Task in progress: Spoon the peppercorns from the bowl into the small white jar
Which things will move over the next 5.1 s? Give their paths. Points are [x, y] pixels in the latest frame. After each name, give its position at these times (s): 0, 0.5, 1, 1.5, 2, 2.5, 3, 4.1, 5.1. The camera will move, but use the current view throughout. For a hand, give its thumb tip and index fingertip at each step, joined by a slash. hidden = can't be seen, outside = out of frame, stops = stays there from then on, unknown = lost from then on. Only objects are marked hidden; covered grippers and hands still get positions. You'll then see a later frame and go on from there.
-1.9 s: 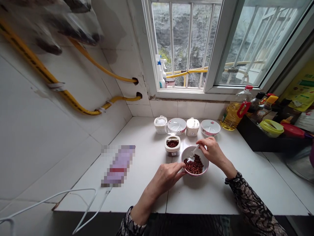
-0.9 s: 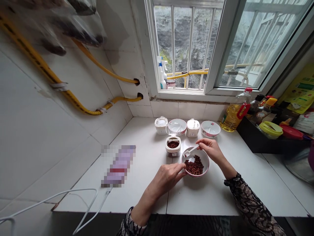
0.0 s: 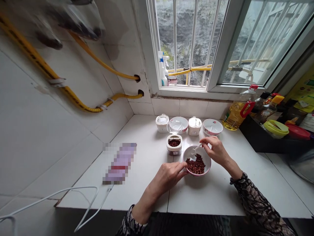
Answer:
small white plastic spoon: [195, 151] [192, 154] [194, 152] [194, 153] [194, 150] [180, 138] [197, 152] [196, 153] [193, 145]
right hand: [203, 143]/[199, 144] [200, 148]/[195, 150] [202, 145]/[198, 146] [202, 146]/[198, 147] [201, 142]/[199, 144] [191, 139]/[183, 140] [205, 147]/[200, 152] [203, 144]/[199, 147] [201, 139]/[196, 141]

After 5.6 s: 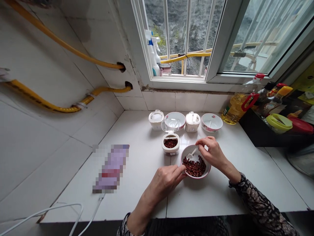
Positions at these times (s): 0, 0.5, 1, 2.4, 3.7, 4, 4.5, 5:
small white plastic spoon: [193, 153] [192, 152] [193, 151] [191, 153] [193, 152] [184, 137] [194, 147] [191, 155]
right hand: [200, 144]/[195, 147] [197, 146]/[192, 148] [200, 143]/[196, 145] [197, 146]/[193, 148] [201, 143]/[198, 144] [194, 133]/[192, 133] [203, 141]/[198, 142] [198, 147]/[193, 149]

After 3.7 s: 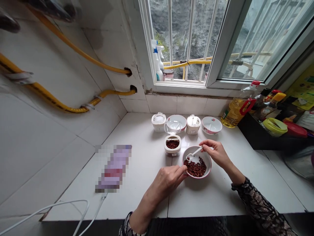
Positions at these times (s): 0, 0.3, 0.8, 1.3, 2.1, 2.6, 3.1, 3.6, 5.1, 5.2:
small white plastic spoon: [194, 153] [186, 138] [195, 148] [192, 156] [193, 154] [178, 143] [198, 152] [192, 158] stops
right hand: [202, 145]/[199, 146] [196, 134]/[193, 135] [203, 142]/[199, 143] [198, 148]/[194, 150] [202, 146]/[198, 148] [188, 140]/[183, 143] [204, 147]/[199, 149] [200, 149]/[196, 152] stops

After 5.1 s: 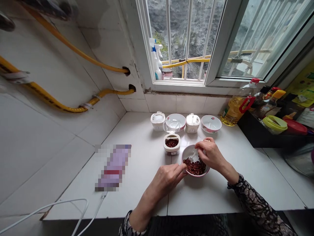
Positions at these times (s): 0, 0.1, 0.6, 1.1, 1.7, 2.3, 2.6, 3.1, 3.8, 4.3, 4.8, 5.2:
small white plastic spoon: [194, 155] [193, 154] [194, 153] [193, 150] [182, 139] [192, 154] [193, 153] [188, 140] [197, 148] [191, 155] [193, 154] [183, 135]
right hand: [199, 147]/[195, 151] [198, 148]/[194, 151] [201, 144]/[197, 147] [201, 141]/[198, 143] [193, 138]/[188, 139] [198, 147]/[194, 149] [201, 145]/[197, 147] [198, 136]/[195, 136] [204, 142]/[201, 144] [197, 147]/[193, 150] [201, 145]/[197, 148] [193, 134]/[190, 134]

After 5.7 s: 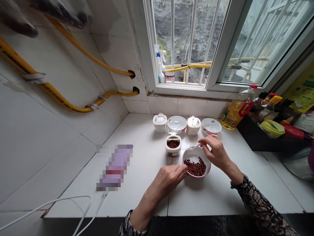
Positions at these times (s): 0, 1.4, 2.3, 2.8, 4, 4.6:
small white plastic spoon: [195, 147] [185, 138] [192, 157] [195, 155] [179, 140] [195, 153]
right hand: [202, 142]/[197, 144] [195, 136]/[191, 136] [197, 150]/[194, 153] [203, 146]/[199, 148] [189, 139]/[184, 141] [201, 148]/[198, 150]

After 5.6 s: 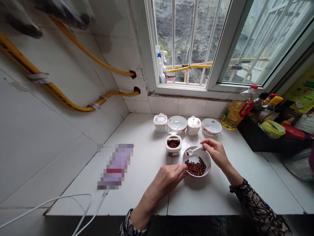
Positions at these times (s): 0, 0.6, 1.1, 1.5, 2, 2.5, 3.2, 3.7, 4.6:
small white plastic spoon: [194, 150] [183, 138] [192, 157] [194, 156] [191, 146] [182, 139] [192, 157] [194, 154] [189, 142]
right hand: [202, 143]/[200, 144] [195, 138]/[190, 139] [199, 150]/[195, 152] [203, 148]/[199, 149] [200, 140]/[198, 140] [194, 140]/[187, 141] [199, 149]/[195, 152] [202, 146]/[199, 148] [199, 138]/[195, 139]

